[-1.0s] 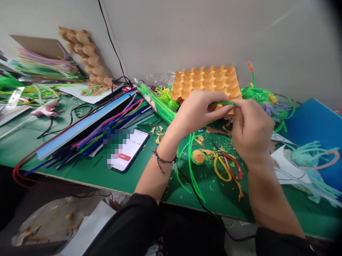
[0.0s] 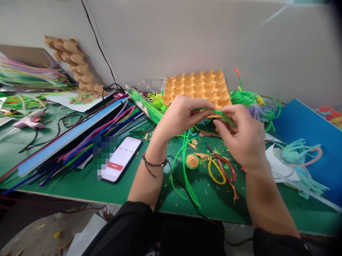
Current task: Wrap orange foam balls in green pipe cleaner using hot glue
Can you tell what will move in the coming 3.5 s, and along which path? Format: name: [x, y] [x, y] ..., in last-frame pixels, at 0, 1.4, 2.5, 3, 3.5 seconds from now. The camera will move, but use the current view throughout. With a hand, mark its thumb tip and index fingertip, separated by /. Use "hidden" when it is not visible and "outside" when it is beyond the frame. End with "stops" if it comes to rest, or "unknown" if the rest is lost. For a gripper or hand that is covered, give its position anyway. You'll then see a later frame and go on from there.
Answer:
long green pipe cleaner: [199, 111] [197, 108] [161, 142] [160, 145] [169, 154]
left hand: [213, 113]/[214, 113] [215, 108]/[213, 110] [224, 112]/[227, 115] [219, 112]/[232, 113] [229, 119]/[238, 114]
right hand: [217, 119]/[217, 113] [219, 119]/[216, 125] [222, 120]/[224, 128] [223, 119]/[222, 126] [237, 119]/[242, 134]

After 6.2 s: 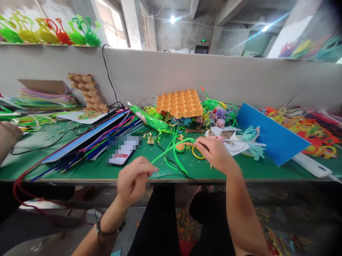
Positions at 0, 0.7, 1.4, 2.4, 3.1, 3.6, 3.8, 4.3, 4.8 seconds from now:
long green pipe cleaner: [174, 146] [171, 144] [154, 134] [124, 141] [144, 140] [144, 141] [143, 142] [142, 143] [139, 145]
right hand: [195, 142]/[198, 151] [199, 138]/[195, 142] [181, 143]/[178, 142] [173, 144]/[176, 152] [175, 149]/[170, 147] [174, 151]/[168, 150] [173, 151]/[169, 149] [172, 151]/[169, 151] [172, 152]/[171, 155]

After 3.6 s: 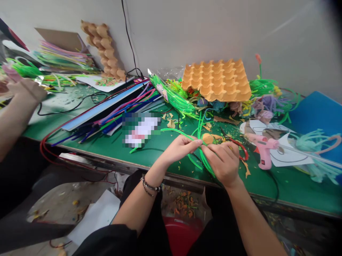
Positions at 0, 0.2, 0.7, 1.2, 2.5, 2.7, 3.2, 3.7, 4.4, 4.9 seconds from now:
long green pipe cleaner: [167, 129] [165, 131] [165, 132] [160, 133] [155, 144] [150, 141] [124, 144] [142, 109] [134, 110] [191, 84]
left hand: [205, 139]/[188, 153] [203, 138]/[192, 153] [205, 137]/[192, 154] [204, 144]/[192, 157] [200, 137]/[195, 151] [201, 139]/[194, 149] [204, 140]/[195, 150] [202, 136]/[195, 147] [202, 137]/[196, 144] [186, 137]/[186, 133]
right hand: [205, 151]/[198, 148] [205, 150]/[199, 147] [204, 151]/[199, 150] [204, 153]/[200, 155] [204, 150]/[199, 147] [199, 151]/[198, 148] [201, 152]/[200, 162] [202, 146]/[198, 156] [206, 143]/[198, 151] [220, 137]/[211, 144]

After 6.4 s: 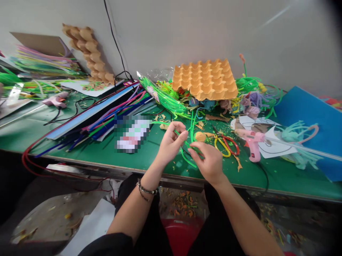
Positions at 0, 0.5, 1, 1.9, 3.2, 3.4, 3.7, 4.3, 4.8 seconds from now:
long green pipe cleaner: [168, 124] [165, 124] [163, 121] [156, 107] [189, 117] [229, 89] [216, 101] [211, 102] [211, 102]
left hand: [191, 131]/[184, 130] [190, 138]/[186, 149] [191, 141]/[188, 148] [193, 147]/[195, 154] [183, 137]/[187, 128] [155, 130]/[145, 115] [148, 135]/[131, 117] [149, 131]/[132, 116] [154, 131]/[142, 117]
right hand: [189, 148]/[188, 147] [193, 146]/[193, 144] [196, 145]/[192, 142] [200, 150]/[195, 145] [222, 132]/[215, 141] [231, 128]/[227, 135] [227, 128]/[225, 135] [228, 129]/[222, 137] [227, 130]/[221, 138]

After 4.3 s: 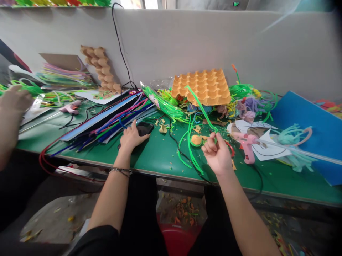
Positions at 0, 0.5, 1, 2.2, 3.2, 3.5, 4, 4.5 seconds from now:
long green pipe cleaner: [201, 107] [201, 107] [143, 119] [150, 128] [164, 134] stops
left hand: [150, 134]/[134, 120] [154, 134]/[143, 122] [190, 143]/[191, 144] [186, 145]/[181, 157] [186, 150]/[179, 162] [185, 150]/[177, 163] [182, 152]/[178, 169] [181, 151]/[176, 167]
right hand: [216, 130]/[212, 138] [216, 132]/[212, 139] [191, 151]/[185, 149] [185, 150]/[185, 154] [183, 157]/[181, 164] [183, 157]/[180, 164] [182, 160]/[180, 167] [183, 158]/[182, 167]

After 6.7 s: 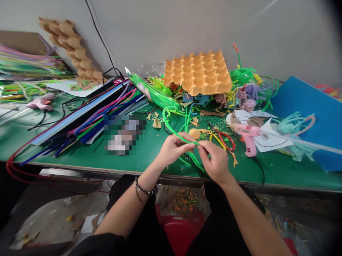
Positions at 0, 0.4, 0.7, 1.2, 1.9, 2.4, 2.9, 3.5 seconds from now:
long green pipe cleaner: [169, 128] [170, 125] [169, 127] [169, 129] [169, 133] [164, 139] [172, 153] [206, 162]
left hand: [198, 146]/[196, 144] [194, 145]/[194, 146] [190, 147]/[192, 148] [187, 147]/[191, 149] [174, 127]/[179, 137] [164, 122]/[173, 127] [180, 129]/[186, 138] [197, 149]/[196, 144]
right hand: [198, 147]/[194, 147] [196, 149]/[192, 152] [195, 150]/[191, 153] [192, 149]/[191, 159] [181, 159]/[183, 167] [174, 199]/[187, 200] [176, 213]/[191, 212] [220, 134]/[210, 137]

